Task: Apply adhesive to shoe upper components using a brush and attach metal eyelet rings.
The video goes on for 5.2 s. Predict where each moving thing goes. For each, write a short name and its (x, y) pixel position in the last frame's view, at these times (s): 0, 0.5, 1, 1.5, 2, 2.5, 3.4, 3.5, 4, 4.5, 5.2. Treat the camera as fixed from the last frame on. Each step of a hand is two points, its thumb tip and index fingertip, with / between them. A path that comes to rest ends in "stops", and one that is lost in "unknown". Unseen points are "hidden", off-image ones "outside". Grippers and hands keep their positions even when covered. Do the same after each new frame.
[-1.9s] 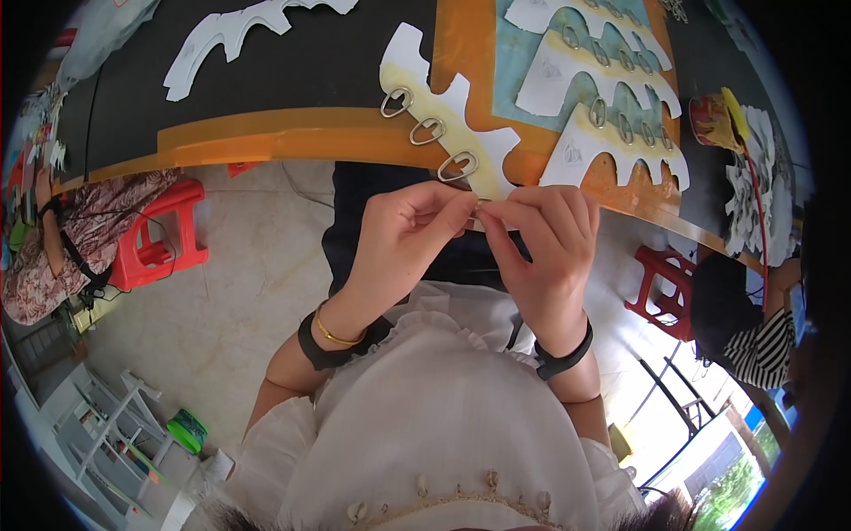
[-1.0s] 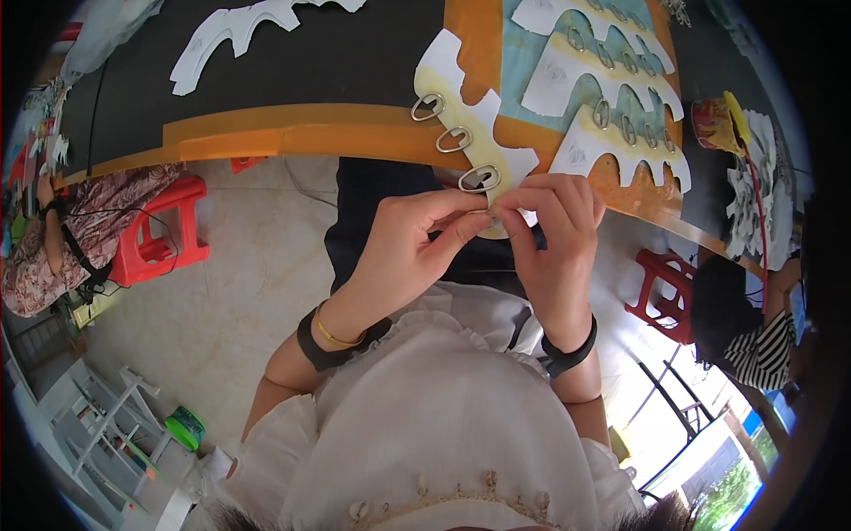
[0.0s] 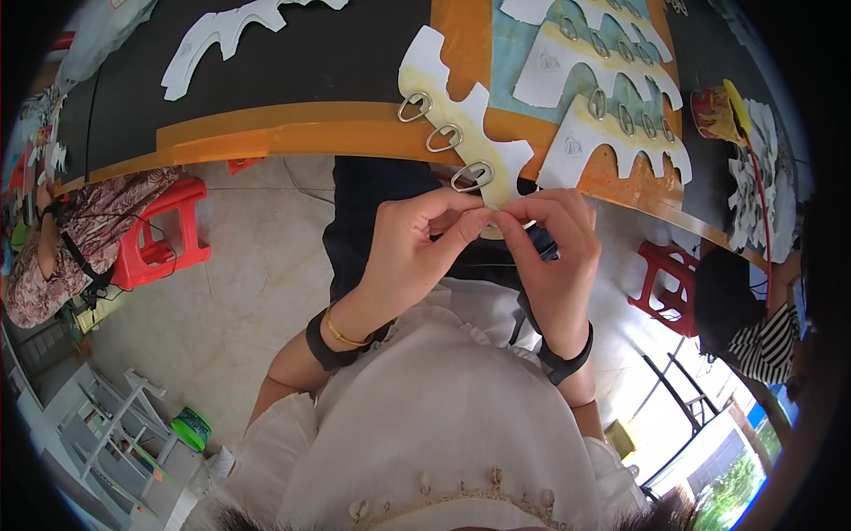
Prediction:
white shoe upper piece with metal rings: (475, 135) (474, 126) (485, 110) (498, 91) (454, 39) stops
red-handled glue brush: (761, 186) (761, 186) (761, 186) (761, 186) (769, 218) (788, 205) hidden hidden hidden (589, 162) (576, 149)
right hand: (502, 220)/(515, 217) (516, 223)/(510, 200) (700, 225)/(703, 203) (752, 207)/(753, 187) (757, 210)/(753, 184) (772, 184)/(766, 164) (798, 336)/(802, 314) unknown

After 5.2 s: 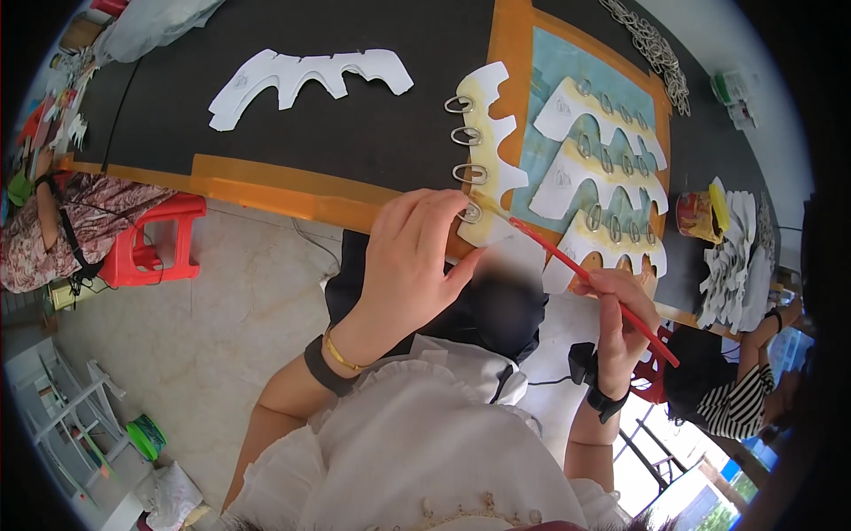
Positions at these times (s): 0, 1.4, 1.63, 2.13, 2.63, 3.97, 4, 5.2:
red-handled glue brush: (574, 267) (579, 298) (580, 295) (630, 288) (613, 271) (595, 215) (594, 214) (621, 181)
left hand: (481, 247)/(464, 198) (477, 245)/(463, 193) (475, 248)/(462, 196) (482, 243)/(465, 193) (479, 243)/(464, 194) (482, 217)/(468, 171) (481, 217)/(466, 170) (485, 207)/(466, 139)
right hand: (602, 294)/(591, 281) (613, 326)/(601, 316) (609, 320)/(600, 313) (660, 315)/(649, 307) (630, 295)/(617, 280) (620, 225)/(603, 209) (622, 225)/(605, 209) (632, 195)/(617, 178)

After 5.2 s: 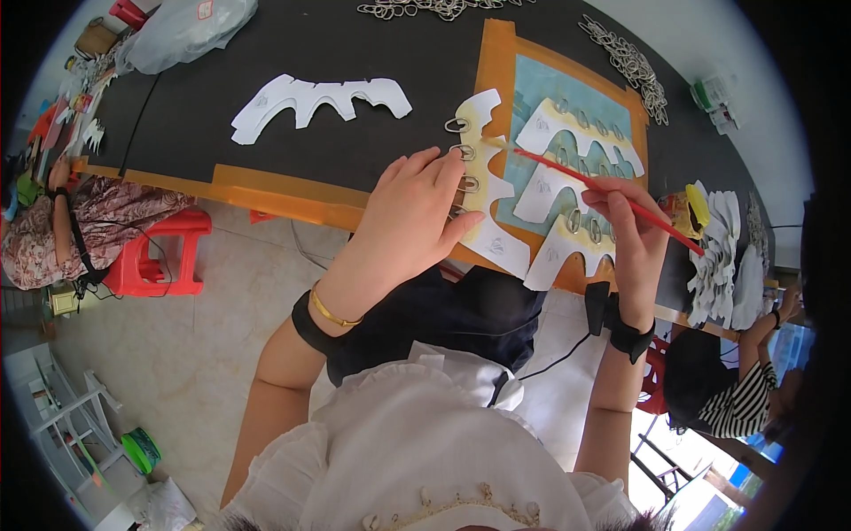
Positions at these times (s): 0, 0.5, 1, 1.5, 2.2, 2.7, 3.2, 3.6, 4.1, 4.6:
red-handled glue brush: (594, 185) (606, 160) (579, 147) (580, 132) (601, 162) (737, 315) (728, 299) (702, 292) (705, 285) (705, 285)
left hand: (475, 215)/(456, 156) (473, 213)/(458, 163) (476, 181)/(460, 138) (492, 174)/(466, 131) (480, 168)/(461, 130) (455, 150)/(450, 110) (418, 170)/(421, 118) (411, 188)/(405, 131) (401, 256)/(404, 222) (399, 280)/(406, 249)
right hand: (605, 196)/(591, 182) (618, 171)/(603, 157) (587, 146)/(570, 137) (589, 134)/(576, 123) (604, 160)/(588, 152) (747, 336)/(738, 316) (735, 311)/(725, 296) (691, 291)/(697, 277) (559, 316)/(566, 305) outside

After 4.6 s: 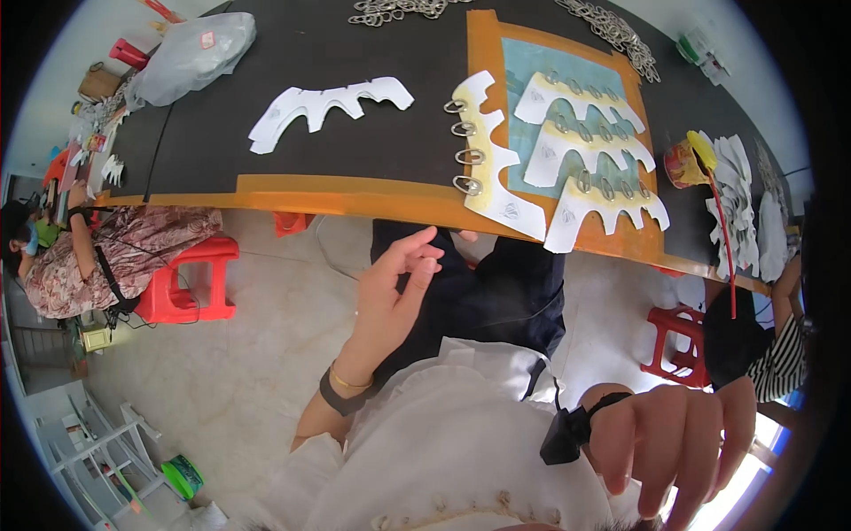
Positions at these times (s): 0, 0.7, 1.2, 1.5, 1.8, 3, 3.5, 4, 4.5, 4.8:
white shoe upper piece with metal rings: (489, 159) (489, 159) (494, 156) (495, 166) (499, 185) (498, 190) (493, 190) stops
left hand: (428, 259)/(431, 230) (475, 316)/(481, 294) (473, 291)/(479, 278) (468, 273)/(477, 265) (449, 234)/(481, 238) (485, 246)/(502, 249) (493, 253)/(499, 250) (494, 254)/(498, 253) (488, 249)/(496, 248) (489, 257)/(491, 251)
right hand: (717, 502)/(724, 500) (511, 246)/(509, 215) (512, 247)/(503, 213) (515, 253)/(504, 220) (525, 261)/(523, 240) (507, 254)/(511, 207) (515, 253)/(521, 221) (514, 260)/(517, 248) (504, 263)/(508, 257) (511, 258)/(516, 251)

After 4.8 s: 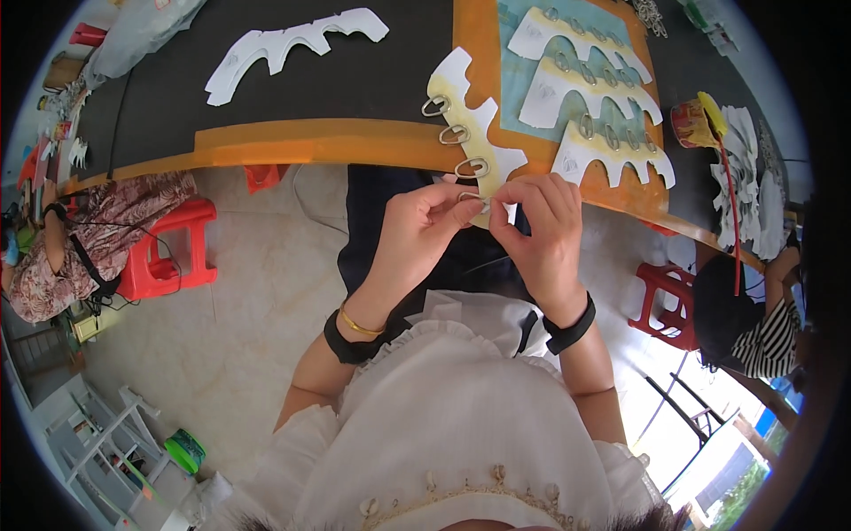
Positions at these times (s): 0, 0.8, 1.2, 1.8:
left hand: (473, 206)/(475, 198) (487, 217)/(486, 207) (492, 215)/(497, 206) (487, 211)/(494, 208)
right hand: (499, 206)/(504, 199) (514, 205)/(522, 201) (496, 224)/(516, 218) (500, 223)/(510, 217)

